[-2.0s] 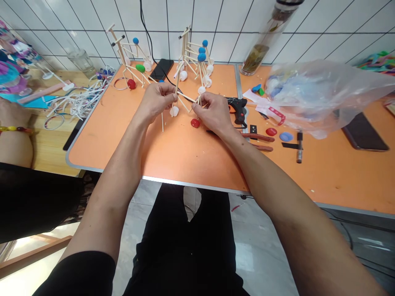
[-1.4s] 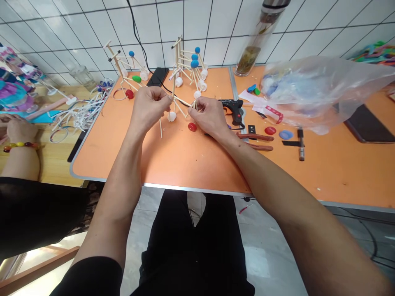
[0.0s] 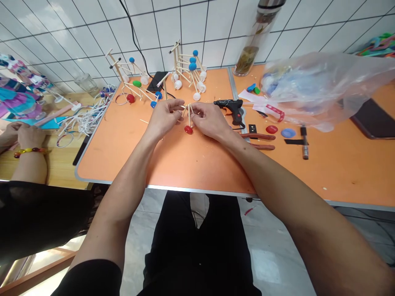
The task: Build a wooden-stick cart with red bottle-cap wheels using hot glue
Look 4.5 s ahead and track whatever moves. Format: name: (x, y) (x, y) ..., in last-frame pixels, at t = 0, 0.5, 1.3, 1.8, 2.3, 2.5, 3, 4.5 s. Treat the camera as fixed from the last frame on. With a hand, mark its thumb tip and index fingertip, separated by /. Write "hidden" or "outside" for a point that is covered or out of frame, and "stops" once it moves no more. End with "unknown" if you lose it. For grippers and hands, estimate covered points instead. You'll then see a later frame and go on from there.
left hand: (179, 117)/(185, 104) (180, 115)/(185, 101) (177, 112)/(184, 101) (178, 113)/(185, 105) (179, 114)/(186, 104) (179, 114)/(185, 104) (179, 116)/(185, 105) (187, 113)/(188, 106)

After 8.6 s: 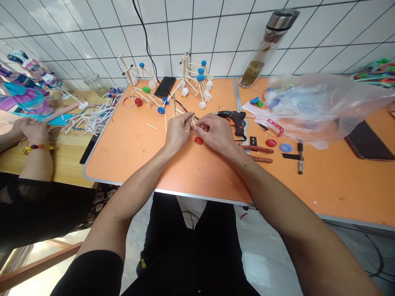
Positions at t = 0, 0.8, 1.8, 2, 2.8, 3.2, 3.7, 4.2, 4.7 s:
right hand: (196, 128)/(194, 130) (197, 128)/(194, 132) (197, 127)/(196, 131) (196, 126)/(196, 130) (194, 125)/(195, 121) (194, 124)/(193, 122) (198, 125)/(192, 124) (197, 123)/(194, 125) (203, 118)/(197, 117)

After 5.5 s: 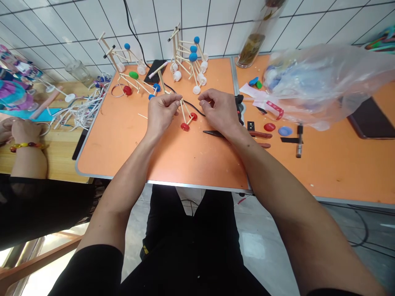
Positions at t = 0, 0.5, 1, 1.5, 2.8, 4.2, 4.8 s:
right hand: (201, 103)/(196, 101) (197, 107)/(192, 106) (187, 110)/(184, 108) (187, 110)/(183, 111) (187, 109)/(185, 110) (200, 108)/(194, 108) (202, 107)/(195, 108)

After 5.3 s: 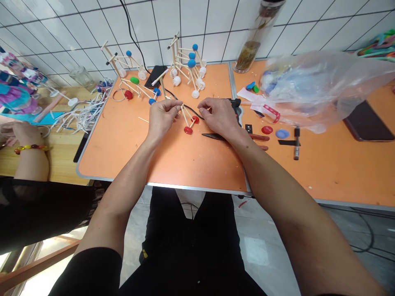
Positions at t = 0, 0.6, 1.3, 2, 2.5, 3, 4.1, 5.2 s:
right hand: (201, 110)/(195, 110) (201, 110)/(195, 111) (206, 115)/(200, 116) (212, 113)/(206, 114) (212, 111)/(207, 112) (190, 115)/(185, 114) (189, 118)/(186, 120) (183, 117)/(182, 116)

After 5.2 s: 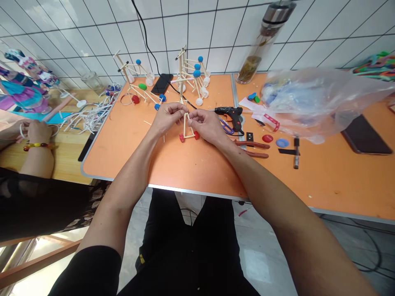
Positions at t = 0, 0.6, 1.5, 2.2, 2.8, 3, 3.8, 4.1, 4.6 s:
left hand: (185, 113)/(187, 113) (184, 112)/(184, 110) (184, 109)/(184, 108) (187, 113)/(184, 107) stops
right hand: (187, 122)/(186, 121) (186, 123)/(184, 122) (186, 123)/(185, 123) (186, 123)/(185, 123) (186, 123)/(185, 123) (186, 123)/(185, 123) (195, 115)/(192, 115) stops

